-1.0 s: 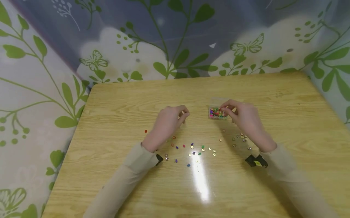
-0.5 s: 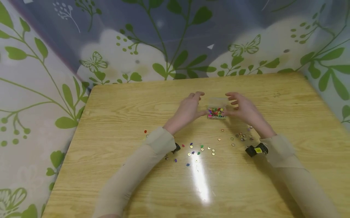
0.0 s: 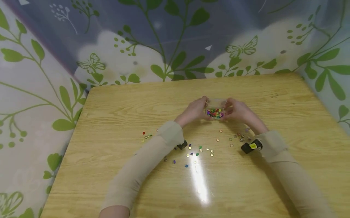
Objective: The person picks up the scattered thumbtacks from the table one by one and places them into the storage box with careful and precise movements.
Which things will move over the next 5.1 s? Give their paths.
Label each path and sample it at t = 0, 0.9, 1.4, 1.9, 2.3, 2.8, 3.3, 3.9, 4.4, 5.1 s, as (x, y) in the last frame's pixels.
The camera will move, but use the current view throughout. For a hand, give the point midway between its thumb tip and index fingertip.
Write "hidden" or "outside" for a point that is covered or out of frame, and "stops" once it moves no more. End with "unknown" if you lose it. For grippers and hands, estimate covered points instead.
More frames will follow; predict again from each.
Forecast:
clear plastic thumbtack box: (215, 111) (210, 113) (203, 117) (197, 121) (193, 123) (191, 125) stops
left hand: (210, 111) (204, 115) (197, 118) (191, 123) (189, 125) (188, 127) stops
right hand: (220, 112) (215, 115) (207, 117) (201, 120) (198, 124) (196, 127) (196, 127) (232, 113) (245, 127) (242, 122)

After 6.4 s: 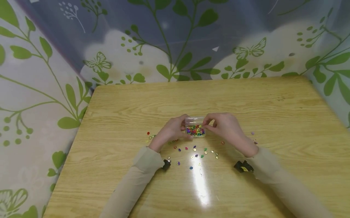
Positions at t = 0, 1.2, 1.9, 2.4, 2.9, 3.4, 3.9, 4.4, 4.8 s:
light purple thumbtack: (253, 133) (253, 133) (252, 132) (245, 130) (229, 127) (207, 125) (201, 127) (201, 127) hidden
right hand: (203, 125) (240, 122) (247, 131) (241, 128) (227, 126) (207, 125) (201, 126) (200, 127) (209, 123)

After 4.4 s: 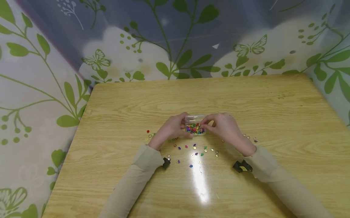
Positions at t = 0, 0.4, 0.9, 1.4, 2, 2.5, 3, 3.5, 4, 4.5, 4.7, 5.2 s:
pinkish red thumbtack: (255, 137) (255, 137) (255, 137) (255, 137) (255, 136) (249, 127) (230, 125) (207, 121) (201, 123) (200, 124) hidden hidden
right hand: (200, 125) (209, 122) (239, 121) (250, 134) (250, 135) (245, 128) (228, 126) (207, 122) (200, 122) (200, 124) (204, 122) (226, 116)

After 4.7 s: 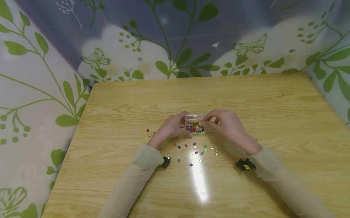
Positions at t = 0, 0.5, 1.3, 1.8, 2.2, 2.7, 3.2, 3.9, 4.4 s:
purple thumbtack: (255, 139) (255, 139) (255, 139) (254, 135) (255, 127) (236, 127) (211, 124) (199, 121) hidden
right hand: (204, 121) (226, 115) (249, 137) (250, 133) (247, 128) (231, 127) (210, 124) (198, 120) (204, 119)

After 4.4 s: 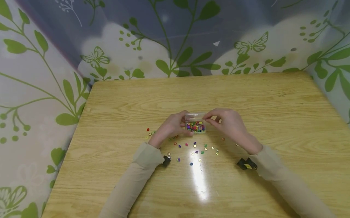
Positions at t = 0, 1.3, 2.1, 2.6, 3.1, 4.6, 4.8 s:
dark metallic thumbtack: hidden (253, 147) (246, 141) (224, 133) (208, 124) hidden hidden
right hand: (204, 119) (246, 146) (243, 140) (223, 133) (207, 124) (209, 117) (222, 116)

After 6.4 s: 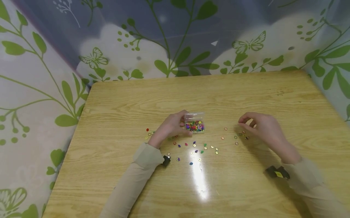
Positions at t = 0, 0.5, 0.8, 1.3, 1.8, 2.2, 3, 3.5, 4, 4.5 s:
red thumbtack: (240, 123) (214, 122) (205, 120) (201, 118) hidden hidden hidden hidden hidden hidden
orange and gold thumbtack: (243, 132) (243, 132) (243, 132) (243, 132) (243, 132) (243, 132) (245, 132) (227, 124) (207, 120) (200, 118)
right hand: (236, 123) (213, 121) (204, 121) (201, 118) (217, 115) (237, 123) (244, 133) (225, 123) (207, 120) (201, 119)

